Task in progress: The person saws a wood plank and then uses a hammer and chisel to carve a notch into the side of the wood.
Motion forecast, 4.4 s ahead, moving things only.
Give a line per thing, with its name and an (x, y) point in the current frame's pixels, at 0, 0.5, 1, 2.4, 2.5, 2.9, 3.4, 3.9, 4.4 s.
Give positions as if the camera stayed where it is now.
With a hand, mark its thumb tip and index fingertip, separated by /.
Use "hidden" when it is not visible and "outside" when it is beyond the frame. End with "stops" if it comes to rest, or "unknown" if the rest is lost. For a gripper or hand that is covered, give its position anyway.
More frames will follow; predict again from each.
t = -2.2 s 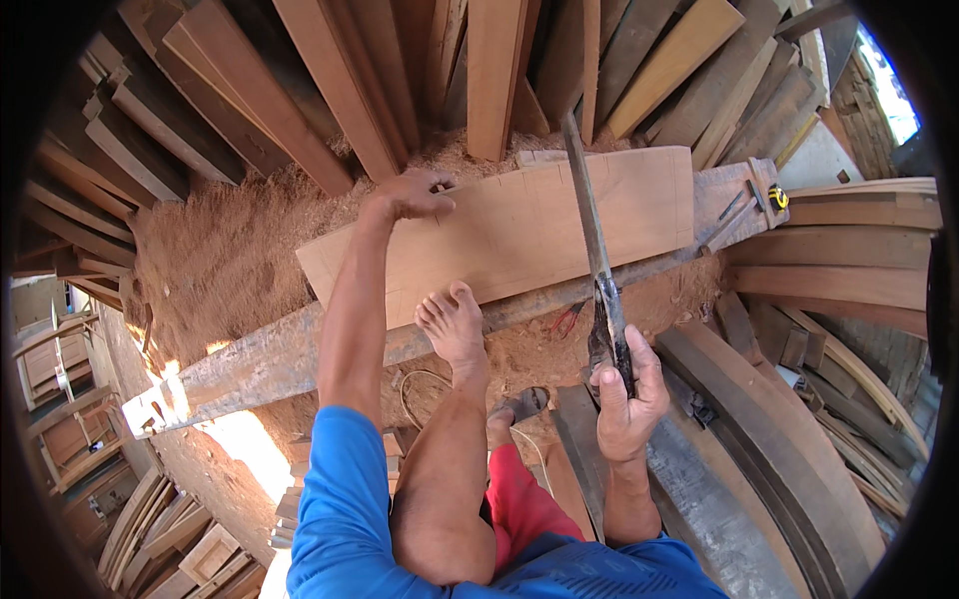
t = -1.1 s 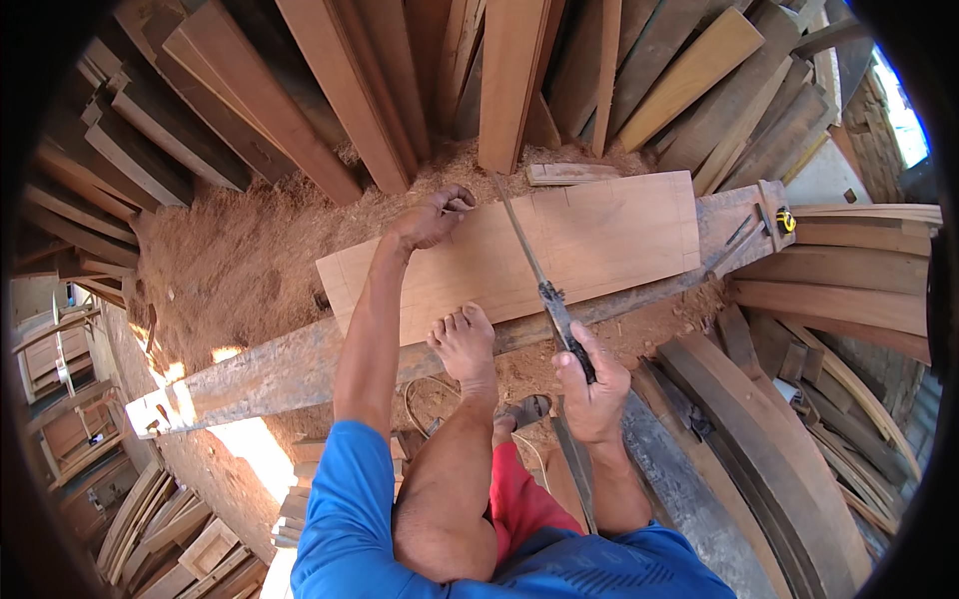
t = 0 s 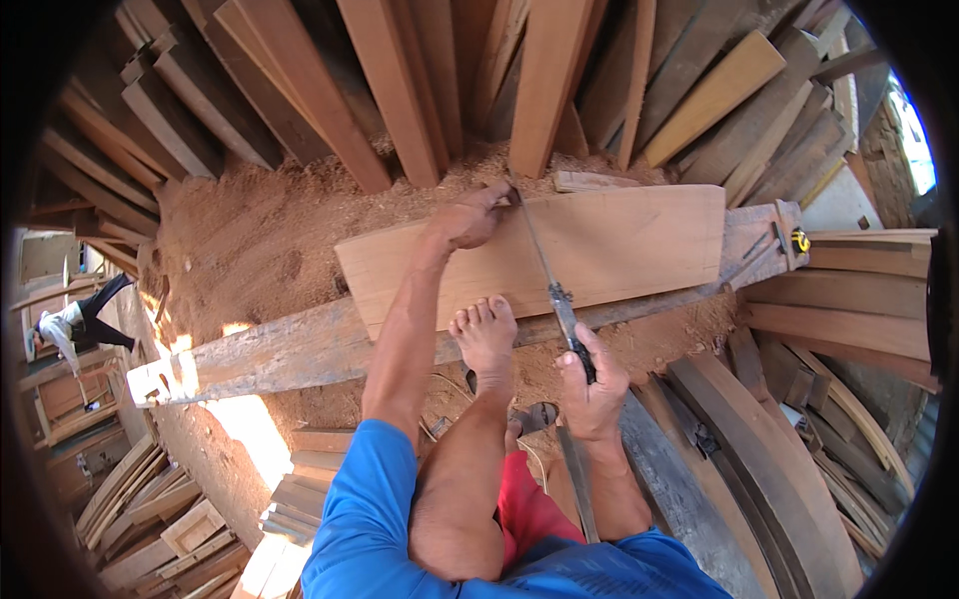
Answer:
hand saw with black handle: (553, 283) (585, 285) (618, 253) (656, 296) (659, 297) (640, 298) (563, 286) (554, 289) (593, 281)
left hand: (499, 212)/(509, 198) (515, 218)/(523, 200) (546, 222)/(561, 204) (502, 211)/(500, 194) (501, 211)/(498, 194) (500, 211)/(501, 198) (499, 210)/(507, 199) stops
right hand: (568, 358)/(579, 331) (597, 364)/(608, 337) (644, 320)/(655, 289) (664, 385)/(677, 355) (666, 386)/(678, 356) (648, 384)/(662, 353) (581, 362)/(592, 331) (567, 361)/(582, 329) (606, 355)/(617, 327)

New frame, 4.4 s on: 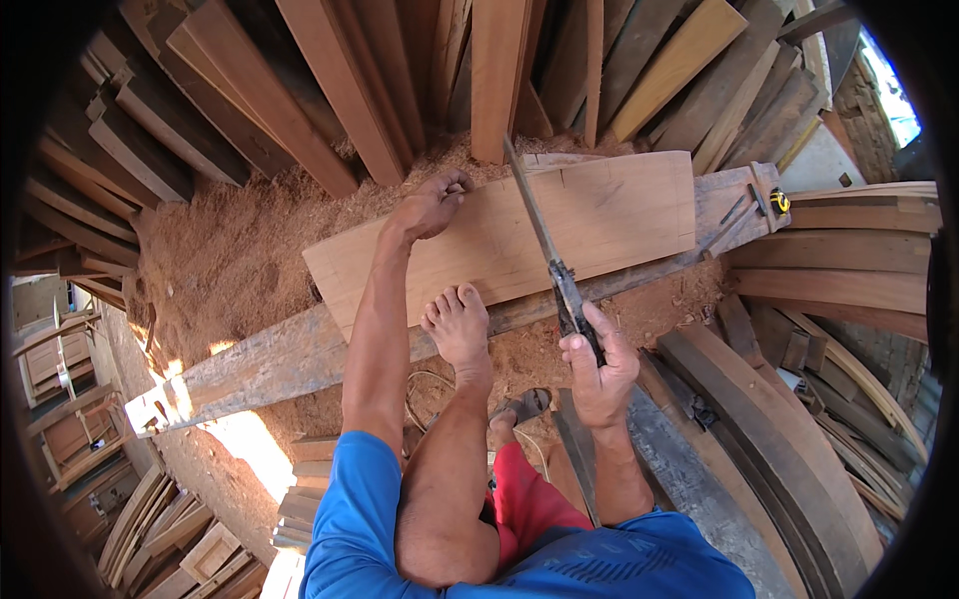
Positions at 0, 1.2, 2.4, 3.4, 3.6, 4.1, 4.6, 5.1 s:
hand saw with black handle: (554, 262) (510, 267) (492, 185) (499, 197) (516, 301) (511, 301) (500, 257) (495, 198)
left hand: (459, 200)/(467, 192) (459, 209)/(472, 190) (462, 208)/(443, 205) (466, 212)/(456, 203) (450, 205)/(439, 199) (452, 216)/(437, 209) (455, 211)/(438, 205) (467, 214)/(450, 206)
right hand: (576, 337)/(585, 307) (532, 338)/(539, 310) (513, 244)/(518, 221) (519, 253)/(524, 230) (537, 356)/(538, 329) (531, 361)/(536, 332) (522, 316)/(524, 292) (518, 256)/(519, 231)

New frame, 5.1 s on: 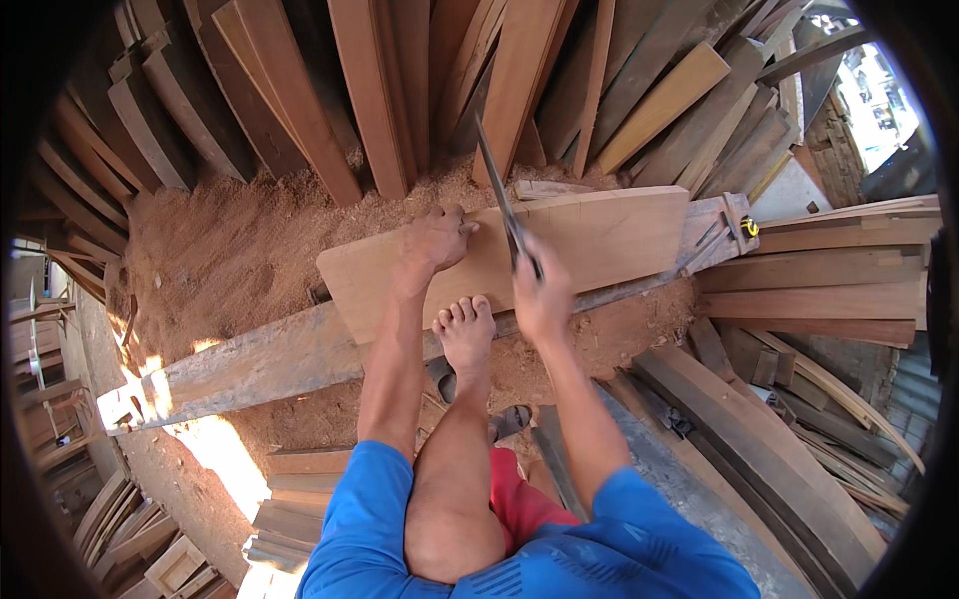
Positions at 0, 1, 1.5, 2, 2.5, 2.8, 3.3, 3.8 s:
hand saw with black handle: (505, 210) (501, 181) (504, 192) (496, 202) (502, 209) (508, 216) (507, 214) (502, 188)
right hand: (524, 260)/(524, 239) (516, 228)/(515, 212) (521, 233)/(522, 216) (517, 254)/(519, 237) (523, 253)/(526, 232) (529, 268)/(529, 247) (526, 256)/(528, 236) (517, 228)/(518, 208)

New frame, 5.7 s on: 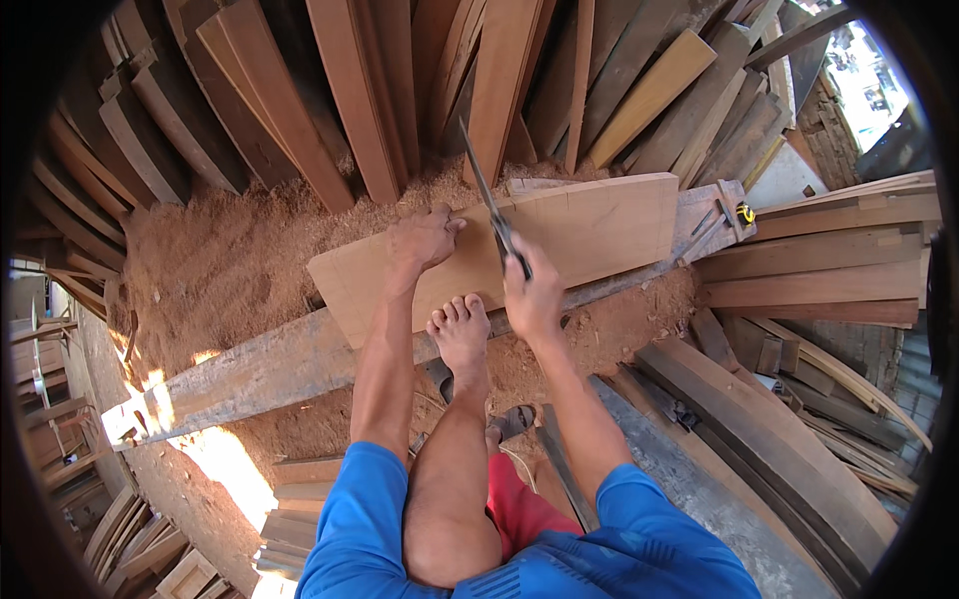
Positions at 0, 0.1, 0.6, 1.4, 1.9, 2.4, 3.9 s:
light brown wood plank: (498, 255) (499, 255) (495, 253) (500, 257) (501, 254) (500, 253) (521, 262)
hand saw with black handle: (493, 213) (492, 209) (490, 215) (495, 214) (497, 208) (490, 195) (695, 250)
left hand: (456, 223)/(440, 218) (461, 223)/(445, 218) (458, 219)/(443, 217) (465, 227)/(447, 219) (467, 218)/(450, 215) (465, 221)/(447, 216) (472, 239)/(467, 201)
right hand: (517, 265)/(519, 245) (510, 254)/(512, 236) (511, 258)/(513, 236) (519, 268)/(521, 249) (518, 256)/(522, 237) (507, 241)/(509, 223) (655, 318)/(680, 298)

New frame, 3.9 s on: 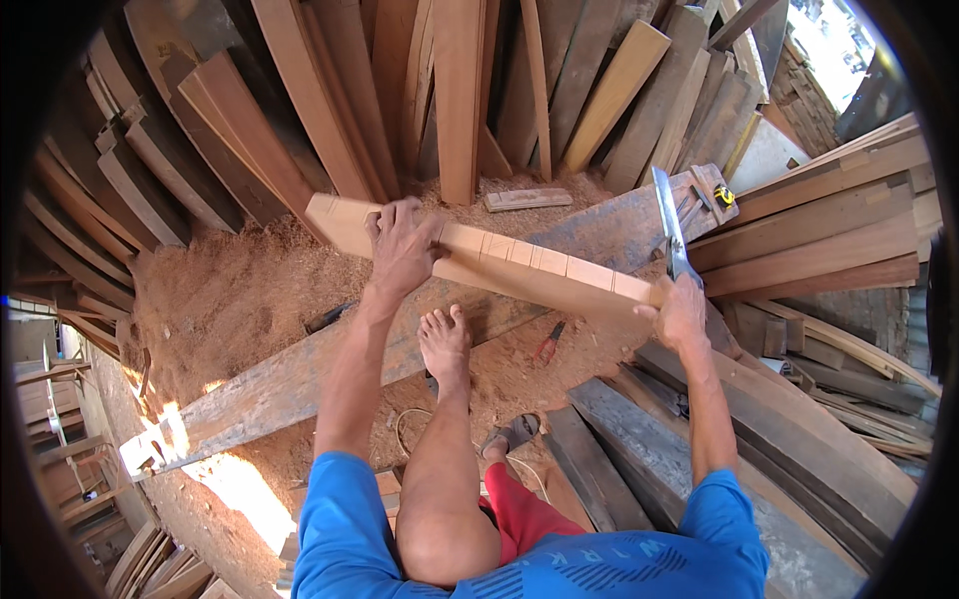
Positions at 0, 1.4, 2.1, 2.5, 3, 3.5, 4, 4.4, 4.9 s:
light brown wood plank: (494, 270) (474, 249) (484, 252) (447, 303) (427, 297) stops
hand saw with black handle: (673, 240) (639, 324) (621, 312) (566, 324) (491, 334) (480, 336) (465, 311) (457, 305) (442, 275)
left hand: (446, 253)/(436, 217) (475, 282)/(458, 232) (460, 272)/(478, 231) (400, 339)/(410, 297) (421, 287)/(419, 261) (421, 267)/(422, 256) (422, 261)/(422, 251) (419, 259)/(423, 246) (420, 254)/(408, 243)
right hand: (638, 312)/(662, 290) (626, 390)/(626, 370) (619, 391)/(639, 355) (581, 408)/(595, 368) (523, 405)/(530, 371) (516, 399)/(518, 368) (501, 366)/(501, 337) (487, 356)/(489, 324) (470, 322)/(472, 290)

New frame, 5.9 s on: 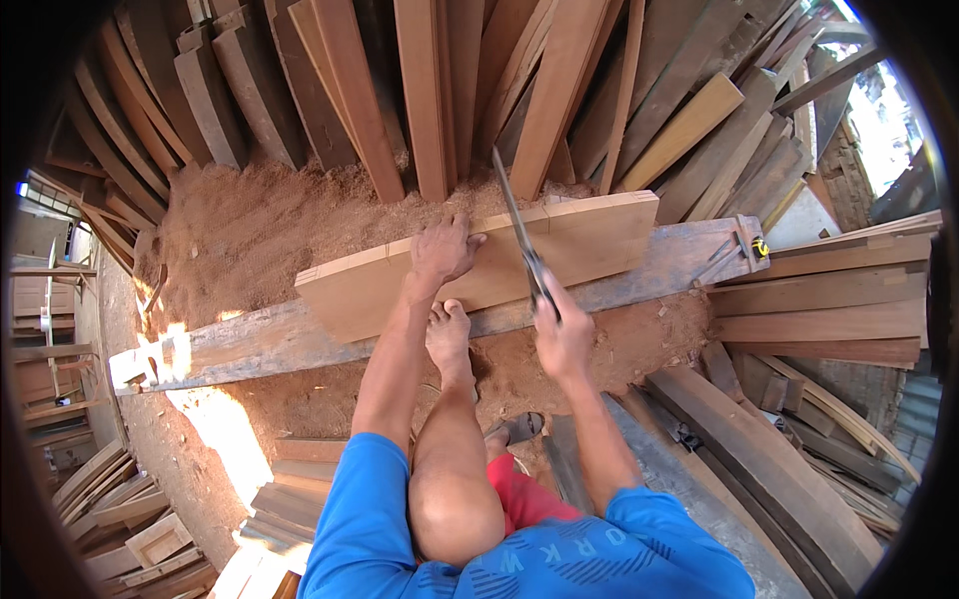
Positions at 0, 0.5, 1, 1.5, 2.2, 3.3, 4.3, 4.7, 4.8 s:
hand saw with black handle: (527, 252) (529, 277) (531, 305) (530, 306) (516, 204) (524, 271) (533, 310) (522, 258) (525, 301)
left hand: (481, 237)/(460, 228) (471, 229)/(454, 222) (471, 230)/(450, 224) (468, 226)/(448, 218) (489, 229)/(468, 221) (471, 226)/(452, 220) (469, 221)/(450, 214) (475, 225)/(454, 218) (465, 221)/(444, 212)
right hand: (544, 303)/(546, 276) (544, 326)/(547, 297) (553, 348)/(552, 320) (552, 342)/(552, 314) (533, 240)/(536, 218) (540, 317)/(543, 290) (553, 367)/(556, 343) (535, 304)/(539, 275) (540, 339)/(542, 311)

